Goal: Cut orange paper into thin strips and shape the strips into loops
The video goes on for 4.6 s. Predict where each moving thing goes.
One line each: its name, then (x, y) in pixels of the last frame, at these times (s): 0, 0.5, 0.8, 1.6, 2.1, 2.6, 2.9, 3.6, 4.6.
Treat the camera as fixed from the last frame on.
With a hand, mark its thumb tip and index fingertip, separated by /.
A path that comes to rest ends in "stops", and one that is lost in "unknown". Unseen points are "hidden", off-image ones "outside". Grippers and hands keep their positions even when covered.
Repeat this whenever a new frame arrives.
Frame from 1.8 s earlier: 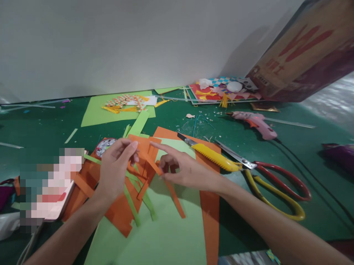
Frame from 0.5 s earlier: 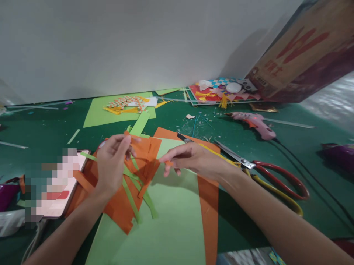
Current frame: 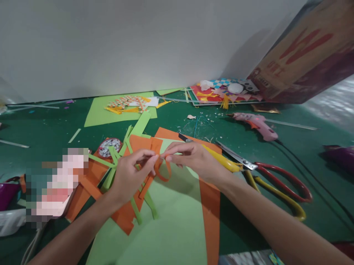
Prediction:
thin orange paper strip: (163, 174) (164, 175) (166, 178) (167, 177) (161, 183) (157, 197) (158, 192) (153, 179) (155, 187)
left hand: (156, 157)/(156, 162) (159, 159)/(160, 165) (162, 163)/(161, 171) (164, 160)/(166, 169) (167, 167)/(165, 178) (170, 174)/(162, 182) (169, 172)/(163, 180) (160, 156)/(159, 165) (166, 164)/(162, 173)
right hand: (164, 159)/(163, 161) (159, 161)/(169, 161) (158, 163)/(172, 162) (161, 163)/(172, 162) (164, 176)/(171, 169) (164, 182)/(174, 175) (162, 178)/(165, 170) (163, 165)/(149, 155) (165, 159)/(159, 165)

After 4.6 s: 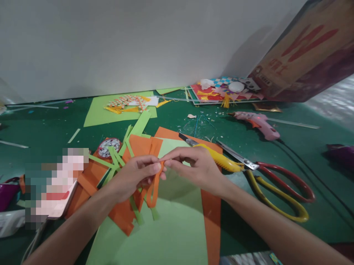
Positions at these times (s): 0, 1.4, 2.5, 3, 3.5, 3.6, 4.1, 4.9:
thin orange paper strip: (155, 188) (155, 190) (159, 180) (167, 166) (163, 176) (161, 178) (160, 183) (157, 181)
left hand: (165, 164)/(162, 173) (167, 166)/(168, 186) (169, 169)/(172, 188) (170, 169)/(171, 190) (165, 159)/(174, 181) (164, 159)/(176, 180) (165, 162)/(176, 182) (166, 161)/(173, 180)
right hand: (164, 160)/(159, 166) (163, 164)/(173, 168) (169, 155)/(177, 161) (173, 147)/(182, 154) (173, 148)/(180, 155) (170, 152)/(177, 158) (166, 155)/(175, 163) (162, 160)/(170, 166)

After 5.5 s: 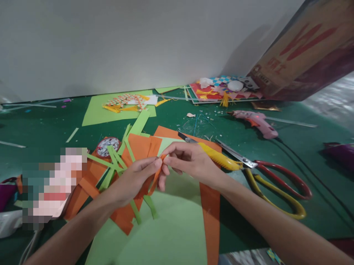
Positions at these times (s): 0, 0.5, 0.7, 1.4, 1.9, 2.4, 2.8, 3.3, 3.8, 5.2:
thin orange paper strip: (157, 176) (157, 179) (155, 181) (156, 179) (151, 176) (152, 176) (152, 177) (156, 181) (157, 183) (152, 176)
left hand: (163, 158)/(167, 176) (163, 159)/(168, 178) (164, 159)/(165, 180) (164, 161)/(167, 181) (160, 154)/(162, 173) (160, 155)/(162, 170) (161, 156)/(164, 172) (165, 163)/(169, 179) (169, 162)/(172, 182) (161, 154)/(162, 165)
right hand: (160, 161)/(163, 161) (162, 161)/(168, 168) (162, 163)/(166, 168) (164, 162)/(156, 162) (165, 159)/(152, 152) (165, 157)/(151, 152) (165, 156)/(153, 152) (164, 161)/(163, 167) (162, 166)/(167, 172) (167, 160)/(151, 152)

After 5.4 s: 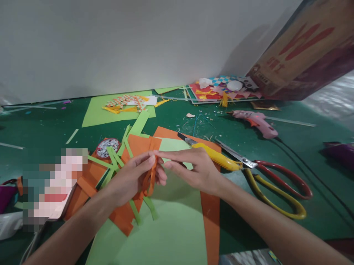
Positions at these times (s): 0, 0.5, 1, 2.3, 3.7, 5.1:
thin orange paper strip: (152, 177) (152, 177) (153, 178) (161, 166) (168, 156) (158, 183)
left hand: (161, 156)/(162, 167) (161, 156)/(162, 168) (162, 158)/(163, 170) (165, 165)/(170, 185) (165, 164)/(161, 189) (160, 159)/(173, 175)
right hand: (165, 162)/(147, 156) (164, 163)/(147, 156) (165, 159)/(153, 154) (164, 160)/(168, 168) (175, 143)/(178, 150) (162, 157)/(167, 165)

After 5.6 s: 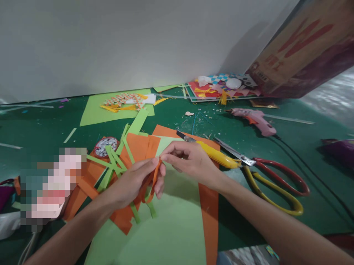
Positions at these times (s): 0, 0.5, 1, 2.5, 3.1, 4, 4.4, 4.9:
thin orange paper strip: (155, 179) (154, 177) (154, 181) (165, 157) (169, 150) (169, 147) stops
left hand: (160, 156)/(163, 176) (158, 155)/(163, 176) (159, 158)/(168, 177) (163, 164)/(156, 188) (162, 161)/(156, 186) (158, 158)/(152, 179) (159, 159)/(157, 176) (156, 161)/(162, 171)
right hand: (159, 154)/(164, 163) (162, 154)/(161, 159) (161, 157)/(166, 166) (171, 144)/(175, 152) (178, 134)/(182, 141) (183, 131)/(184, 137) (184, 130)/(186, 136) (186, 129)/(186, 135)

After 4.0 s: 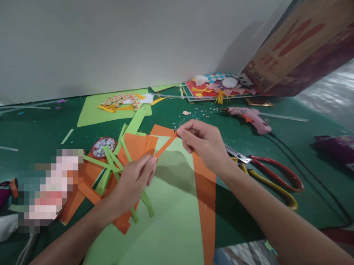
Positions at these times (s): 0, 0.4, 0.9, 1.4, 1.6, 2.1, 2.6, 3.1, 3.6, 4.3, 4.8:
thin orange paper strip: (165, 146) (166, 145) (166, 145) (168, 149) (167, 149) (166, 150) (166, 151) (164, 155) (159, 167) (160, 173) (159, 182)
left hand: (155, 158)/(149, 179) (156, 159)/(154, 175) (153, 160)/(159, 171) (156, 168)/(157, 186) (159, 168)/(150, 189) (157, 168)/(147, 188) (160, 168)/(147, 188) (151, 162)/(146, 186) (134, 152)/(110, 170) (152, 173)/(142, 186) (161, 175)/(150, 185)
right hand: (178, 131)/(180, 137) (180, 130)/(182, 136) (182, 129)/(182, 135) (180, 130)/(181, 136) (179, 129)/(181, 136) (177, 130)/(178, 137) (175, 130)/(177, 137) (174, 133)/(176, 140) (168, 148)/(169, 154) (165, 155)/(165, 158) (165, 155)/(165, 156)

